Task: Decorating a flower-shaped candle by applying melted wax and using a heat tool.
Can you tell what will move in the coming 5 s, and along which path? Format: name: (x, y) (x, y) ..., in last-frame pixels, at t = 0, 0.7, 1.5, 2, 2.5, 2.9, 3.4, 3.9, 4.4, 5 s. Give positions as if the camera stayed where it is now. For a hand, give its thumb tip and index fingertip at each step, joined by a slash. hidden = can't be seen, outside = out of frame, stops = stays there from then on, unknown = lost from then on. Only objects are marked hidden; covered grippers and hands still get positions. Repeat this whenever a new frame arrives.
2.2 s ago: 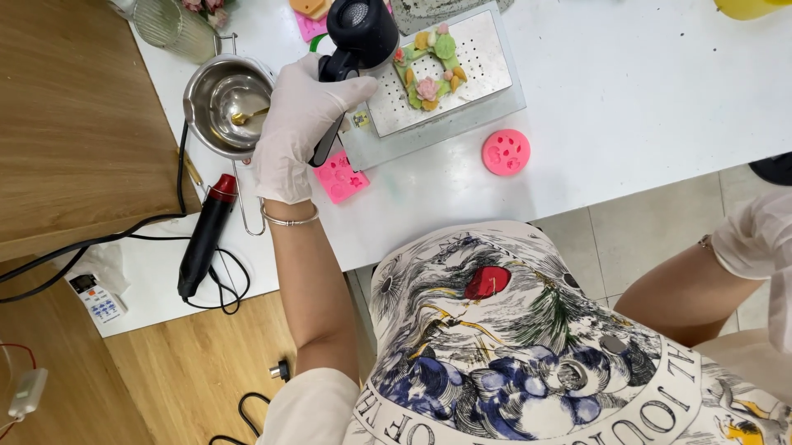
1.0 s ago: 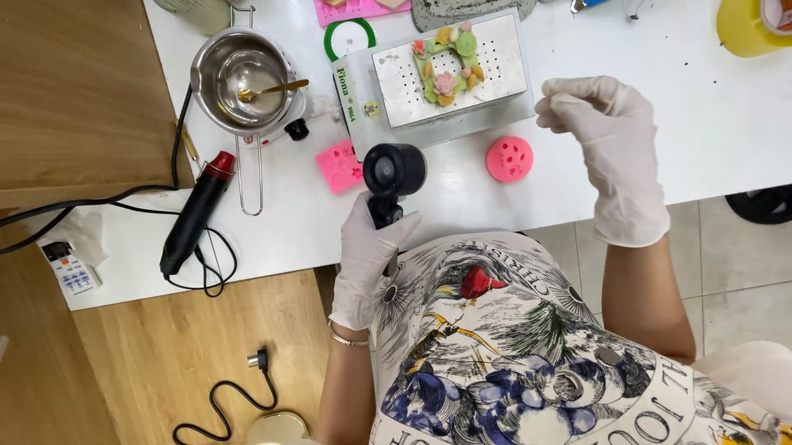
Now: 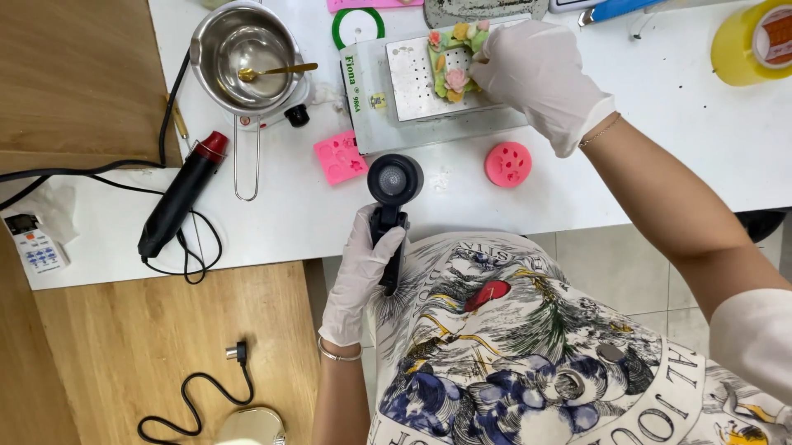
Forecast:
black handheld fan: (392, 204) (383, 181) (380, 170) (384, 171) (386, 171) (385, 170) (476, 125) (628, 95) (611, 104) (606, 102)
left hand: (402, 229)/(393, 209) (394, 210)/(382, 183) (391, 200)/(377, 174) (396, 200)/(381, 175) (396, 201)/(382, 174) (395, 199)/(381, 173) (485, 181)/(465, 139) (438, 73)/(442, 54) (434, 64)/(445, 52) (433, 66)/(437, 58)
right hand: (473, 73)/(491, 65) (445, 53)/(463, 57) (440, 67)/(458, 62) (432, 67)/(456, 69) (451, 62)/(468, 66) (431, 53)/(462, 50) (463, 212)/(471, 154) (568, 185)/(583, 113) (560, 189)/(573, 117) (556, 188)/(570, 116)

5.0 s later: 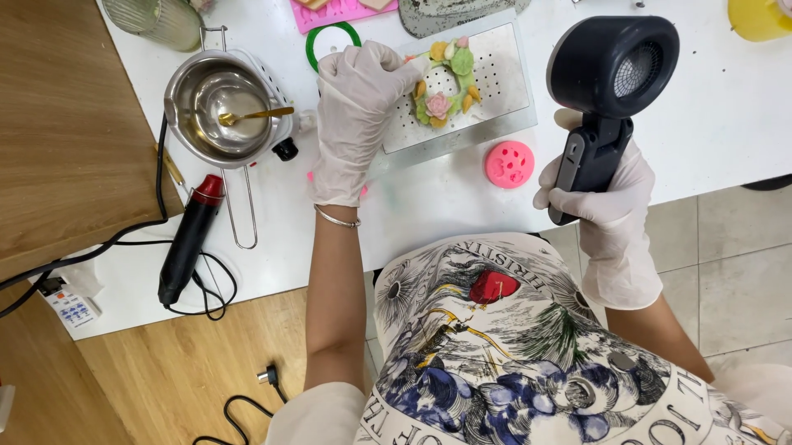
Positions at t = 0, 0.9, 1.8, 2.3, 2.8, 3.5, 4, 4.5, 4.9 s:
black handheld fan: (605, 103) (609, 103) (616, 122) (506, 69) (638, 111) (515, 70) (493, 60) (500, 67) (508, 66)
left hand: (409, 80)/(412, 72) (407, 82)/(411, 47) (398, 145)/(388, 128) (395, 140)/(381, 105) (475, 217)/(480, 197) (426, 136)/(417, 106) (408, 146)/(425, 92) (410, 141)/(431, 91) (432, 136)/(431, 92)
right hand: (557, 202)/(566, 120) (559, 203)/(568, 123) (579, 223)/(577, 140) (502, 126)/(525, 75) (614, 163)/(602, 116) (533, 127)/(548, 66) (518, 114)/(510, 47) (525, 119)/(522, 59) (528, 116)/(531, 58)

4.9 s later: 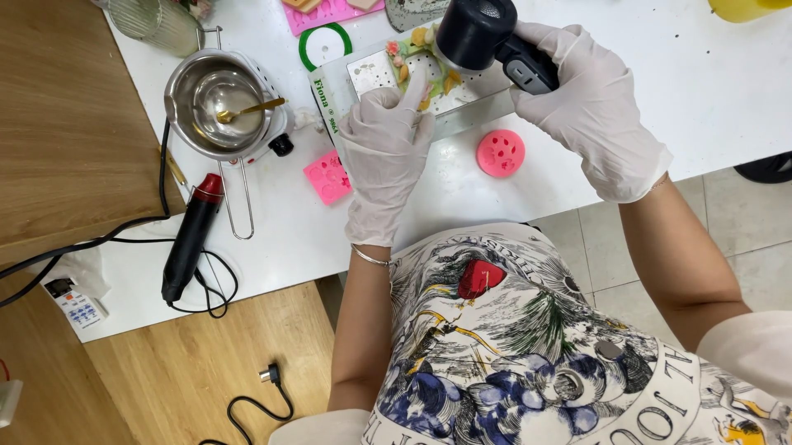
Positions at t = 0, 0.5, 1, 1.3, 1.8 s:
black handheld fan: (493, 41) (496, 42) (493, 44) (493, 44) (517, 31)
left hand: (424, 117)/(419, 72) (426, 113)/(422, 78) (429, 118)/(421, 76) (432, 121)/(422, 74) (424, 134)/(371, 81)
right hand: (516, 90)/(514, 31) (518, 91)/(520, 32) (515, 91)/(517, 33) (516, 91)/(516, 31) (528, 87)/(541, 25)

